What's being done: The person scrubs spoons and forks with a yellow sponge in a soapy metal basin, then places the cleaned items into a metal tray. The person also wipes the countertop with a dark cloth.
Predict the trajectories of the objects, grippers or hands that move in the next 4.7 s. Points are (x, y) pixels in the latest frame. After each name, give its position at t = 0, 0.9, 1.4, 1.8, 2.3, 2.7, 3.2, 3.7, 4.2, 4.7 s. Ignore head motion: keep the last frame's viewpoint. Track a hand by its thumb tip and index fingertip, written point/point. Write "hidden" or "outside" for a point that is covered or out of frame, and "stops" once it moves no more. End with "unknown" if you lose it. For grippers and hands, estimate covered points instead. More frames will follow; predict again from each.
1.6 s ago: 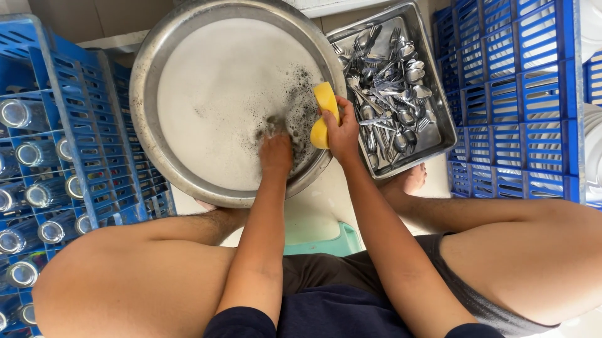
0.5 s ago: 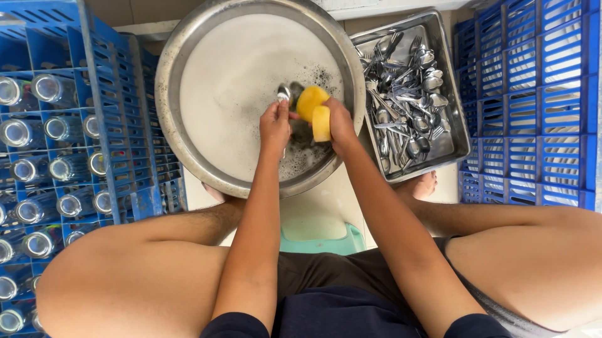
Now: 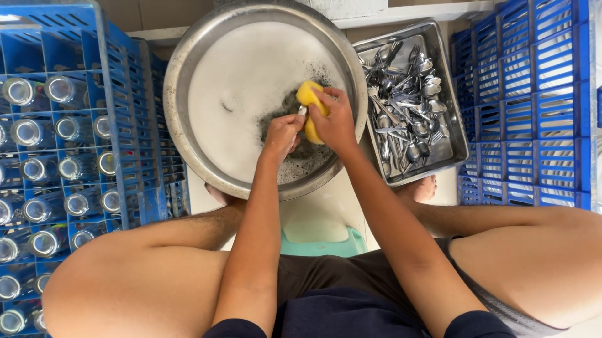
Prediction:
yellow sponge: (311, 105) (328, 107) (319, 106) (319, 103) (330, 97) (316, 107) (298, 145) (295, 122) (272, 114) (263, 105)
metal spoon: (302, 113) (304, 110) (304, 115) (309, 115) (316, 117) (323, 99) (288, 105) (298, 123) (300, 116) (308, 108)
left hand: (302, 118)/(309, 122) (299, 113)/(305, 123) (310, 118)/(312, 118) (305, 120)/(311, 122) (309, 128)/(313, 133) (302, 119)/(301, 119) (289, 100)/(300, 108) (302, 102)/(312, 116) (289, 110)/(286, 118) (284, 111)/(274, 108)
right hand: (315, 104)/(315, 91) (340, 94)/(330, 100) (315, 102)/(327, 93) (329, 93)/(319, 105) (331, 87)/(332, 96) (321, 101)/(317, 108) (293, 140)/(292, 144) (301, 119)/(306, 108) (297, 130)/(295, 131) (313, 135)/(316, 137)

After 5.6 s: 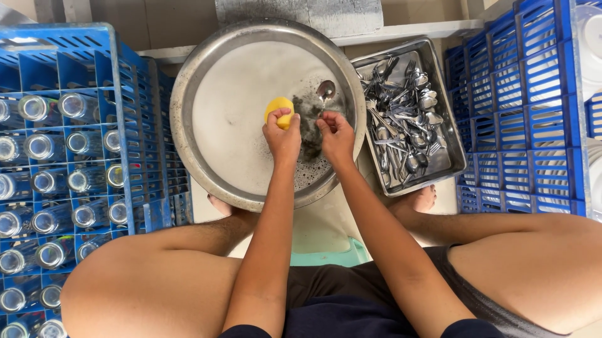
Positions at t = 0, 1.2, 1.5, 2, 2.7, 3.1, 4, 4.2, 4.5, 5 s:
yellow sponge: (279, 111) (318, 124) (321, 126) (339, 127) (345, 137) (341, 134) (301, 124) (310, 115) (309, 119) (321, 110)
metal spoon: (324, 105) (368, 118) hidden hidden hidden hidden hidden hidden hidden hidden
left hand: (298, 117)/(289, 114) (326, 116)/(305, 117) (330, 120)/(310, 118) (317, 132)/(323, 116) (303, 175)/(298, 169) (303, 146)/(297, 145) (290, 134)/(296, 134) (293, 136)/(301, 139) (294, 132)/(302, 138) (302, 127)/(311, 152)
right hand: (320, 120)/(321, 116) (360, 123)/(360, 125) (377, 115)/(392, 127) (333, 118)/(350, 118) (345, 132)/(350, 130) (334, 134)/(350, 121) (293, 129)/(304, 108) (307, 120)/(315, 104) (303, 119)/(315, 108) (318, 106)/(324, 102)

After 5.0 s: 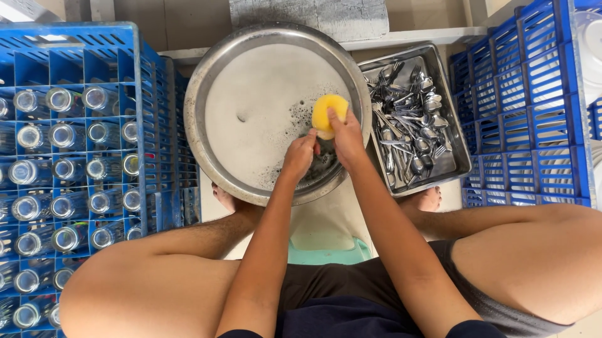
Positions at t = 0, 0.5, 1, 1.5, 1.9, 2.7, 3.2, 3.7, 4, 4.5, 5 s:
yellow sponge: (329, 114) (338, 118) (350, 110) (326, 118) (307, 150) (298, 136) (303, 139) (276, 132) (281, 132) (295, 129) (325, 126)
metal spoon: (318, 134) (324, 135) (331, 135) (327, 106) (299, 131) (303, 140) (318, 138) (329, 135) (335, 133) (328, 135) (371, 129)
left hand: (311, 129)/(319, 155) (314, 131)/(323, 142) (324, 142)/(331, 149) (321, 133)/(323, 143) (296, 120)/(311, 127) (302, 126)/(309, 131) (313, 136)/(297, 141) (288, 137)/(290, 133) (293, 139)/(295, 135) (304, 137)/(308, 132) (334, 135)/(336, 131)
right hand: (326, 109)/(332, 106) (351, 111)/(338, 113) (351, 111)/(358, 106) (326, 114)/(326, 114) (301, 150)/(300, 147) (305, 142)/(310, 123) (316, 139)/(320, 139) (312, 149)/(315, 137) (325, 145)/(337, 134) (332, 123)/(330, 128) (368, 124)/(370, 124)

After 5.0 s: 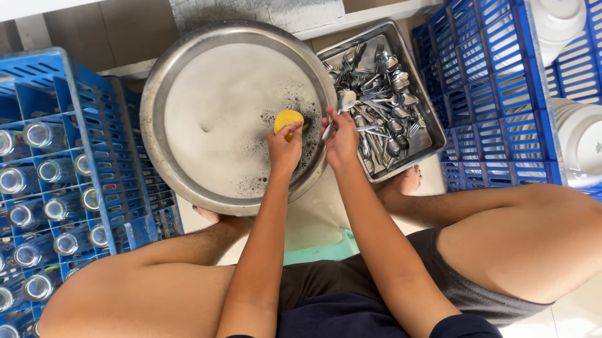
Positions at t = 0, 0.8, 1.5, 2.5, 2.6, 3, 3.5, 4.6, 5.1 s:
yellow sponge: (288, 122) (310, 122) (319, 131) (313, 131) (311, 130) (284, 141) (262, 133) (301, 118) (289, 121)
metal spoon: hidden hidden hidden (273, 144) (269, 136) (254, 134) hidden (287, 136) (277, 139)
left hand: (298, 130)/(300, 125) (300, 129)/(294, 114) (281, 170)/(281, 163) (277, 143)/(279, 146) (269, 135)/(273, 137) (247, 126)/(254, 132) (262, 144)/(268, 141) (280, 144)/(289, 146) (287, 139)/(288, 140)
right hand: (332, 112)/(335, 112) (303, 118)/(317, 112) (319, 130)/(327, 126) (312, 128)/(320, 123) (307, 129)/(319, 121) (287, 151)/(274, 137) (266, 140)/(262, 120) (304, 103)/(310, 106) (296, 103)/(288, 107)

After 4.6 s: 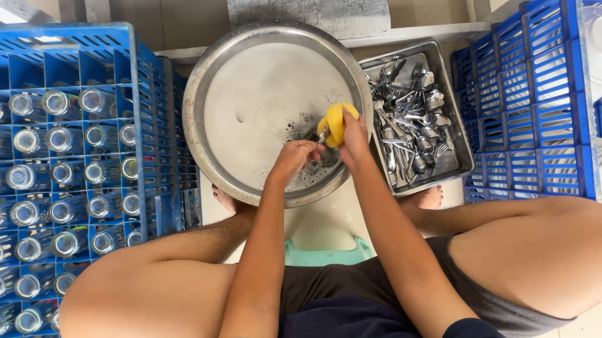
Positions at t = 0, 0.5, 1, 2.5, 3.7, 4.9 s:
yellow sponge: (338, 122) (327, 122) (324, 122) (310, 146) (279, 130) (283, 132)
metal spoon: (323, 137) (312, 139) (315, 142) (295, 128) (319, 139) (307, 127)
left hand: (315, 143)/(322, 147) (322, 139)/(322, 141) (314, 145)/(318, 145) (295, 111)/(303, 118) (283, 127)/(280, 125) (284, 128)/(281, 127)
right hand: (344, 107)/(347, 111) (338, 106)/(328, 109) (321, 125)/(324, 113) (305, 145)/(315, 131) (312, 141)/(321, 141) (302, 136)/(307, 137)

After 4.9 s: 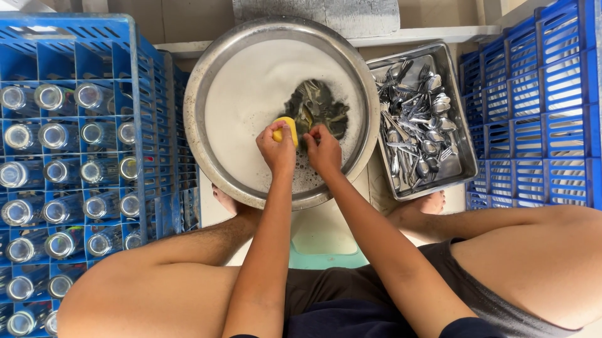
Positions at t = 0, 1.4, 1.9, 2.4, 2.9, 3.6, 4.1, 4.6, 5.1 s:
yellow sponge: (286, 131) (323, 138) (330, 140) (340, 146) (345, 142) (324, 146) (323, 144) (320, 136) (319, 148)
metal spoon: (310, 127) hidden (429, 80) stops
metal spoon: hidden hidden hidden hidden hidden (299, 138) (289, 132) (290, 143) (290, 153)
left hand: (287, 127)/(284, 126) (329, 137)/(327, 134) (325, 132)/(317, 122) (311, 175)/(310, 157) (320, 184)/(319, 169) (303, 140)/(301, 142) (292, 131)/(292, 131) (309, 148)/(312, 139) (301, 153)/(304, 158)
right hand: (305, 136)/(310, 137) (401, 102)/(403, 101) (323, 134)/(336, 124) (338, 144)/(352, 131) (344, 140)/(354, 132) (326, 157)/(323, 133) (326, 144)/(327, 138) (321, 142)/(319, 126) (317, 156)/(311, 134)

